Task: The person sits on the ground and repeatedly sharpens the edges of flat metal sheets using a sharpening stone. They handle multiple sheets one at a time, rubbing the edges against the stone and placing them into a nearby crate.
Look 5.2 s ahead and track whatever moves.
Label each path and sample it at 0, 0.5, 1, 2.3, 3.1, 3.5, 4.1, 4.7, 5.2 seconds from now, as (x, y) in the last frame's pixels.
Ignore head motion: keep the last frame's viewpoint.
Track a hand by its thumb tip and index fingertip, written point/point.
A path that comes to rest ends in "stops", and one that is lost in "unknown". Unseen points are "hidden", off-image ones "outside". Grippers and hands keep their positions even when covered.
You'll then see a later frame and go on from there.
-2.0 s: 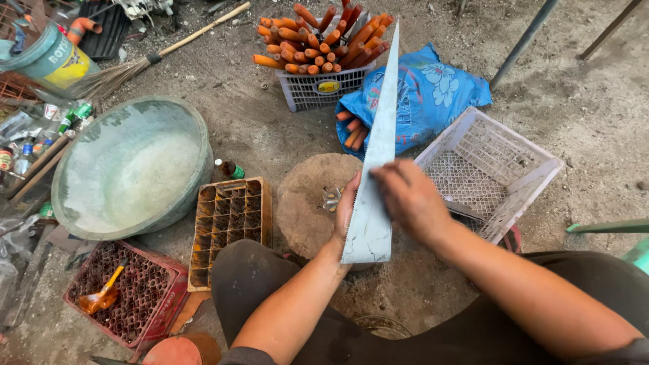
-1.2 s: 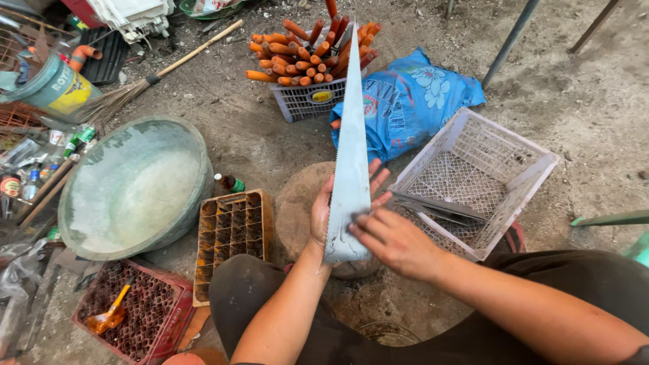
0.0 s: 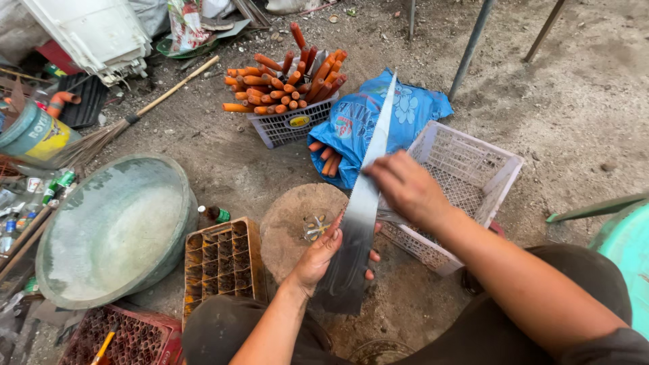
tapered metal saw blade: (363, 208) (366, 225) (347, 209) (254, 222) (305, 198) (322, 198) (312, 204) (292, 205) (310, 205)
small dark sharpening stone: (364, 172) (452, 82) hidden (313, 233) (304, 226) (307, 269) (314, 280) (322, 275) (323, 252)
left hand: (339, 232)/(358, 207) (337, 249)/(360, 224) (306, 221)/(343, 202) (230, 216)/(259, 202) (286, 214)/(319, 190) (303, 211)/(335, 188) (300, 217)/(327, 194) (275, 213)/(303, 181) (293, 215)/(326, 189)
right hand: (374, 181)/(368, 169) (451, 82)/(453, 78) (349, 259)/(329, 238) (329, 236)/(322, 236) (316, 232)/(304, 223) (325, 268)/(309, 256) (334, 289)/(316, 274) (343, 291)/(323, 274) (336, 264)/(323, 248)

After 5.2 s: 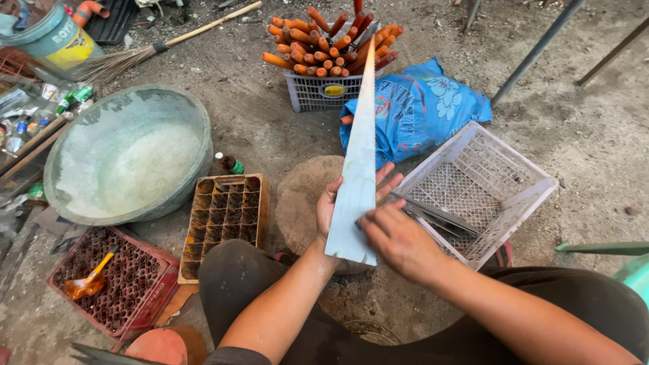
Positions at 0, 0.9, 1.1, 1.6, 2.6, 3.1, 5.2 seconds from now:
tapered metal saw blade: (359, 172) (356, 166) (395, 181) (398, 192) (416, 209) (412, 210) outside
small dark sharpening stone: (360, 222) (373, 228) (396, 179) (389, 188) (517, 87) (457, 130) hidden
left hand: (340, 177)/(378, 159) (335, 178)/(371, 151) (376, 207)/(407, 180) (377, 242)/(399, 198) (379, 257)/(414, 208) (372, 258)/(410, 209) outside
right hand: (370, 238)/(362, 218) (379, 251)/(372, 230) (400, 195)/(399, 178) (398, 214)/(389, 192) (521, 91)/(524, 88) (461, 140)/(463, 128) unknown

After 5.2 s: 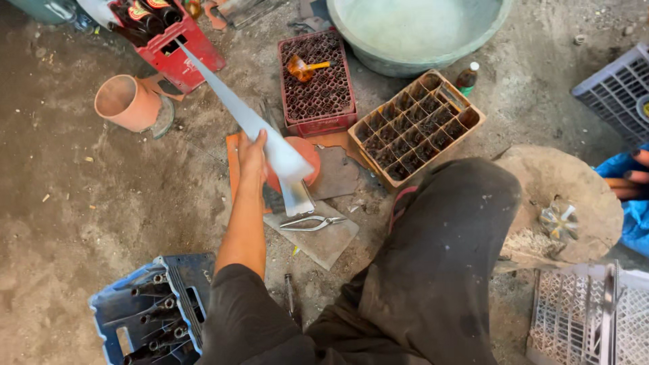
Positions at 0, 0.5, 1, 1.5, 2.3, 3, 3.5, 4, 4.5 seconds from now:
tapered metal saw blade: (259, 132) (279, 162) (282, 153) (286, 154) (409, 145) stops
left hand: (265, 131)/(260, 124) (281, 167)/(269, 159) (298, 153)/(267, 152) (293, 156)/(275, 152) (460, 88)/(441, 42) (635, 287)/(633, 287) outside (636, 264)/(632, 261) outside

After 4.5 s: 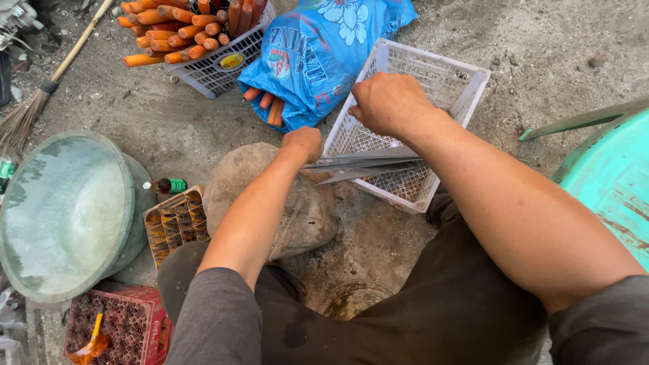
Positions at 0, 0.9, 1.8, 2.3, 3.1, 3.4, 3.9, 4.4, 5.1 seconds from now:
tapered metal saw blade: hidden (348, 156) (306, 178) (179, 192) (128, 203) (134, 199) (120, 198) (143, 179) (201, 172)
small dark sharpening stone: hidden hidden hidden hidden (258, 223) (256, 221) (267, 210) (208, 188) (207, 256)
left hand: (311, 148)/(313, 145) (349, 125)/(343, 131) (292, 204)/(262, 140) (160, 171)/(201, 167) (85, 199)/(104, 188) (94, 199)/(109, 190) (76, 206)/(97, 181) (108, 177)/(138, 153) (177, 167)/(212, 139)
right hand: (351, 114)/(366, 103) (364, 143)/(374, 119) (354, 145)/(354, 131) (288, 104)/(294, 114) (269, 218)/(265, 215) (263, 223)/(265, 215) (278, 215)/(273, 212) (217, 197)/(200, 181) (236, 264)/(208, 256)

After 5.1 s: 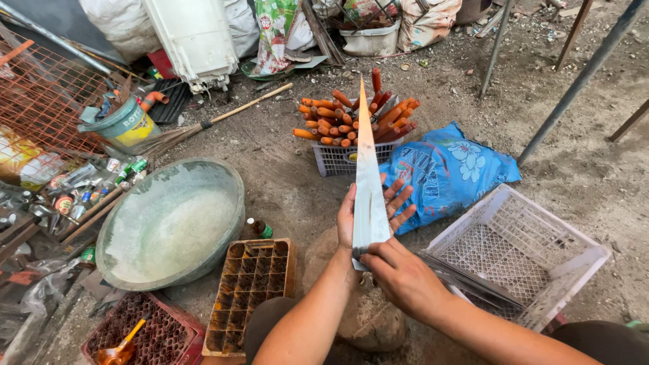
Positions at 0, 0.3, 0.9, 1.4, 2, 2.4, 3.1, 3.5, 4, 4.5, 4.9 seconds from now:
tapered metal saw blade: (368, 193) (384, 188) (374, 183) (379, 176) (397, 205) (411, 224) (396, 233) (390, 240) (392, 222) (418, 232) (401, 226)
small dark sharpening stone: (359, 253) (369, 240) (373, 268) (373, 262) (389, 223) (419, 187) (393, 218) (488, 140) (376, 248) (476, 138) (482, 140)
left hand: (353, 184)/(388, 172) (367, 182)/(403, 171) (357, 178)/(393, 165) (358, 176)/(400, 166) (380, 198)/(420, 196) (397, 259)/(426, 222) (386, 250)/(406, 227) (374, 260)/(394, 242) (363, 214)/(399, 220) (395, 265)/(416, 248) (387, 259)/(399, 226)
right hand: (377, 269)/(363, 253) (385, 249)/(373, 229) (388, 285)/(377, 266) (385, 285)/(375, 268) (402, 241)/(393, 224) (432, 200)/(426, 183) (410, 230)/(402, 214) (490, 143)/(495, 141) (391, 269)/(380, 250) (477, 142)/(484, 141) (450, 171)/(447, 163)

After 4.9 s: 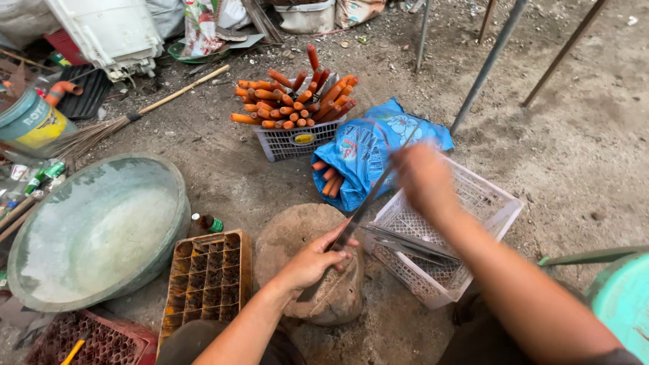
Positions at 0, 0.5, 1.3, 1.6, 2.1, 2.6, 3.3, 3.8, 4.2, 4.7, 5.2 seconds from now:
tapered metal saw blade: (355, 220) (345, 221) (317, 209) (334, 204) (331, 202) (314, 203) (325, 201) (341, 215) (354, 227) (352, 229) (348, 224)
small dark sharpening stone: (420, 130) (427, 133) (313, 265) (326, 210) (323, 224) (308, 279) (322, 266) (327, 243) (363, 188) (353, 204) (343, 231)
left hand: (345, 254)/(354, 220) (335, 250)/(342, 215) (302, 205)/(337, 198) (315, 211)/(346, 195) (313, 207)/(347, 187) (298, 204)/(328, 181) (305, 211)/(343, 187) (322, 227)/(354, 213) (335, 243)/(359, 212) (337, 233)/(357, 215) (323, 228)/(346, 212)
right hand: (394, 161)/(390, 154) (426, 137)/(432, 137) (324, 268)/(325, 259) (335, 222)/(334, 214) (329, 233)/(327, 221) (324, 296)/(314, 282) (340, 276)/(328, 263) (349, 258)/(335, 240) (369, 201)/(366, 188) (369, 215)/(361, 201) (357, 243)/(347, 227)

